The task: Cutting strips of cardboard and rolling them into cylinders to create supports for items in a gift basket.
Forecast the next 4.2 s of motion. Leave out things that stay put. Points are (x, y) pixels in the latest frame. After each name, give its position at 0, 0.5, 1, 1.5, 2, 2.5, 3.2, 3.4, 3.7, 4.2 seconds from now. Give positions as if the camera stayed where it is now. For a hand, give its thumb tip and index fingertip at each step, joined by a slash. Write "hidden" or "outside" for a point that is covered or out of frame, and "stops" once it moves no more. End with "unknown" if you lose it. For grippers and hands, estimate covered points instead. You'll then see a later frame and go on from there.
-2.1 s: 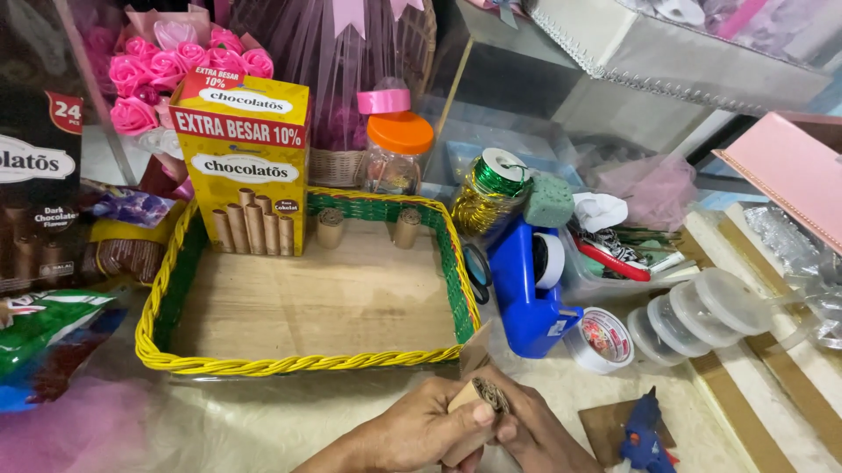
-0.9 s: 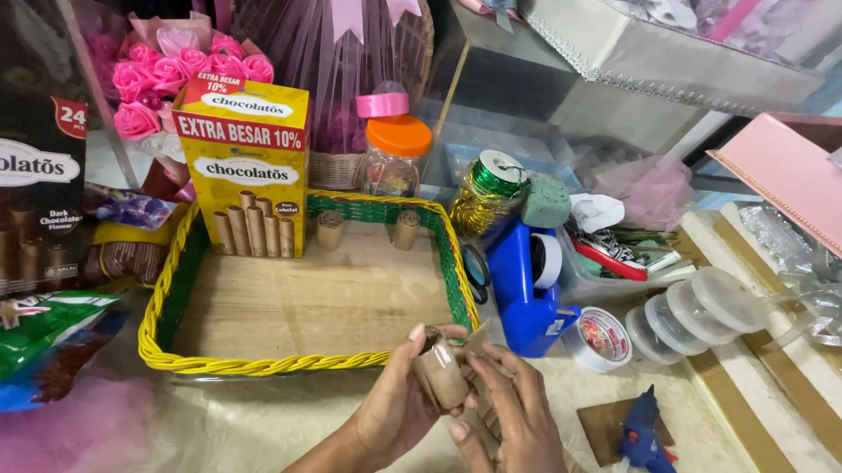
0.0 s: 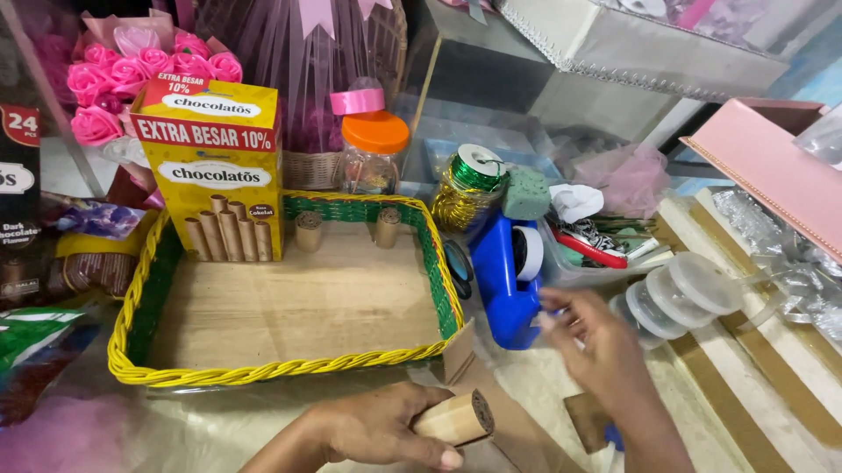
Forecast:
rolled cardboard cylinder: (454, 419) (528, 372) (521, 338) (524, 344) (521, 352) (444, 412) (423, 414) (430, 419) (429, 420) (407, 401)
left hand: (456, 462)/(469, 427) (541, 398)/(537, 365) (534, 347)/(537, 335) (539, 354)/(546, 340) (539, 362)/(544, 350) (432, 384)/(470, 405) (400, 398)/(440, 398) (409, 410)/(442, 413) (412, 408)/(445, 407) (387, 372)/(422, 375)
right hand: (542, 325)/(536, 301) (534, 286)/(541, 295) (556, 304)/(559, 322) (553, 320)/(548, 321) (546, 322)/(547, 329) (545, 316)/(545, 336) (548, 317)/(547, 333) (547, 316)/(546, 333) (539, 346)/(552, 364) (498, 405)/(499, 422)

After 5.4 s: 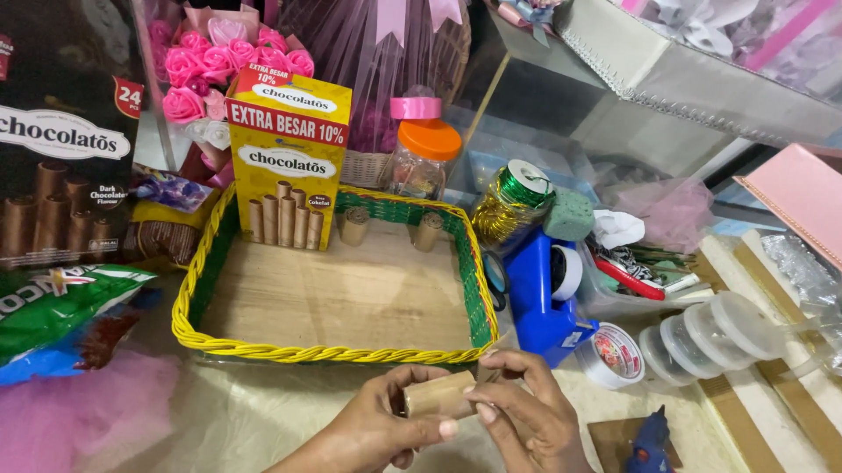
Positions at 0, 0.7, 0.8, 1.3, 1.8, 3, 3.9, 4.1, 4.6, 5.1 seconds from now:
rolled cardboard cylinder: (439, 397) (429, 399) (430, 399) (434, 404) (438, 407) (427, 372) (314, 280) (293, 290) (298, 281) (284, 277)
left hand: (454, 425)/(450, 387) (453, 415)/(439, 383) (450, 415)/(439, 386) (451, 420)/(436, 389) (449, 427)/(440, 386) (451, 399)/(430, 338) (331, 302)/(316, 251) (302, 308)/(301, 264) (303, 312)/(300, 267) (291, 300)/(282, 255)
right hand: (484, 404)/(467, 395) (476, 426)/(455, 406) (475, 426)/(456, 404) (458, 410)/(455, 394) (455, 405)/(449, 389) (450, 321)/(411, 334) (382, 277)/(371, 257) (387, 268)/(375, 257) (390, 256)/(377, 246) (300, 298)/(291, 256)

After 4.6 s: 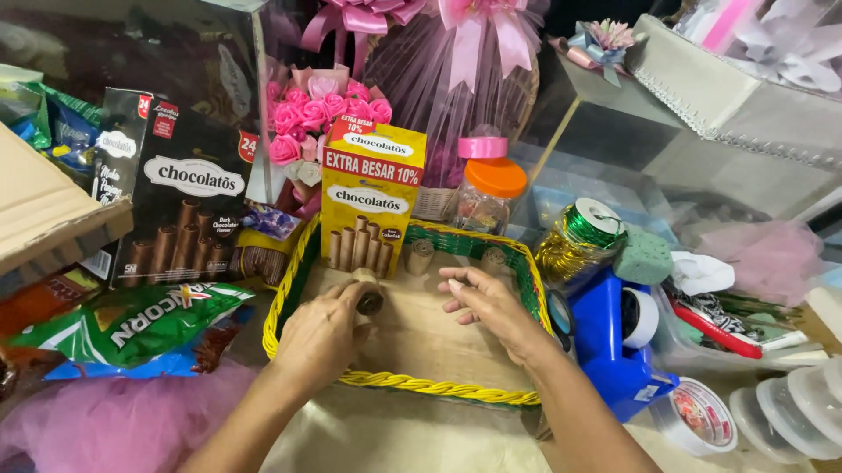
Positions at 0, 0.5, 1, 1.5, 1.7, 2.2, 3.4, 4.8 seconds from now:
rolled cardboard cylinder: (420, 256) (420, 256) (412, 253) (452, 299) (453, 333) (462, 368) (480, 334) (456, 435)
left hand: (367, 331)/(367, 289) (357, 319)/(352, 277) (347, 321)/(349, 281) (378, 316)/(378, 267) (440, 359)/(433, 300) (438, 387)/(455, 321) (435, 370)/(431, 324) (208, 154)/(126, 95)
right hand: (451, 284)/(438, 274) (366, 318)/(360, 279) (408, 276)/(416, 256) (454, 299)/(438, 290) (460, 340)/(443, 311) (472, 395)/(458, 345) (468, 348)/(478, 317) (470, 433)/(453, 399)

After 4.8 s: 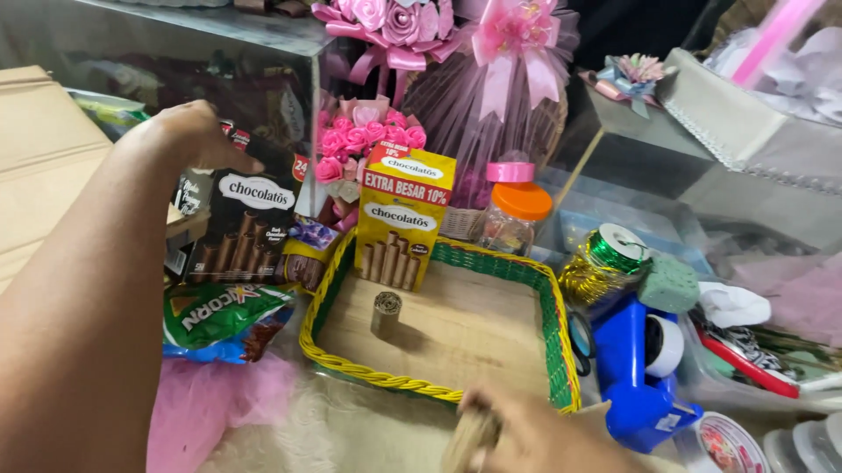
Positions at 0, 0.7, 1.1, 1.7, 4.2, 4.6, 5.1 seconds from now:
rolled cardboard cylinder: (467, 443) (447, 471) hidden hidden hidden hidden hidden
black Chocolatos box: (243, 210) (305, 73) (535, 249) (525, 272) (514, 281) (515, 277) (526, 294)
yellow Chocolatos box: (401, 217) (401, 217) (401, 217) (401, 217) (401, 217) (401, 217) (443, 231)
large cardboard sheet: (46, 158) (46, 158) (46, 158) (46, 158) (1, 157) (102, 125) (102, 125)
left hand: (262, 172)/(200, 121) outside (529, 237)/(525, 166) (512, 271)/(498, 195) (17, 245)/outside (277, 254)/(261, 151) (446, 225)/(439, 152)
right hand: (480, 443)/(466, 409) outside/(447, 425) outside/(457, 452) outside/(487, 452) (503, 250)/(506, 190) (521, 282)/(527, 214) (545, 303)/(547, 231)

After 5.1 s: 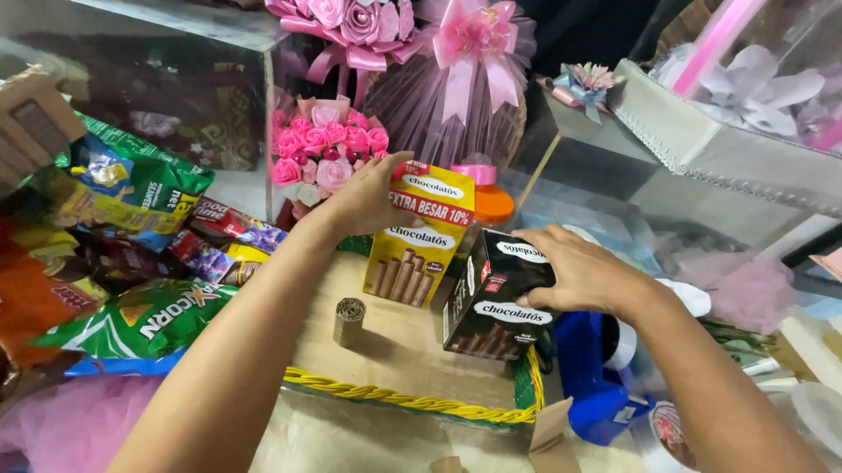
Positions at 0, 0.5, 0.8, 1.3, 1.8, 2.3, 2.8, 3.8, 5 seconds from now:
rolled cardboard cylinder: (349, 322) (349, 322) (349, 322) (350, 316) (352, 259) (358, 252) (354, 261) hidden (360, 261)
black Chocolatos box: (500, 297) (498, 304) (491, 309) (498, 309) (545, 318) (515, 255) (328, 144) (342, 182) (505, 305)
left hand: (419, 230)/(411, 157) (425, 228)/(420, 165) (425, 231)/(418, 156) (356, 339)/(355, 283) (357, 265)/(354, 245) (360, 268)/(352, 226) (374, 278)/(340, 260) (338, 251)/(296, 199) (349, 285)/(335, 241)
right hand: (519, 305)/(519, 235) (520, 313)/(516, 241) (511, 321)/(507, 244) (518, 318)/(517, 240) (578, 332)/(574, 245) (576, 269)/(559, 176) (342, 134)/(376, 67) (358, 181)/(364, 110) (526, 310)/(528, 237)

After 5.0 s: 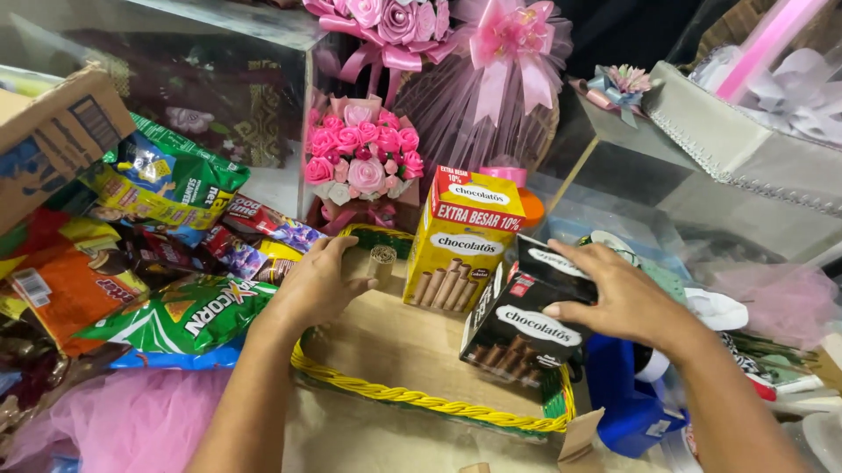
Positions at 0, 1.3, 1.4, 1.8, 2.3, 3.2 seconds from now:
black Chocolatos box: (529, 313) (260, 233) (260, 228) (243, 233) stops
left hand: (368, 285)/(354, 241) (260, 270)/(195, 207) (252, 269)/(195, 206) (307, 243)/(259, 176) (436, 391)/(440, 401) outside/(461, 436)
right hand: (549, 317)/(552, 242) outside/(474, 454) outside/(460, 462) (498, 319)/(487, 269) (465, 232)/(472, 167) (482, 251)/(489, 181)

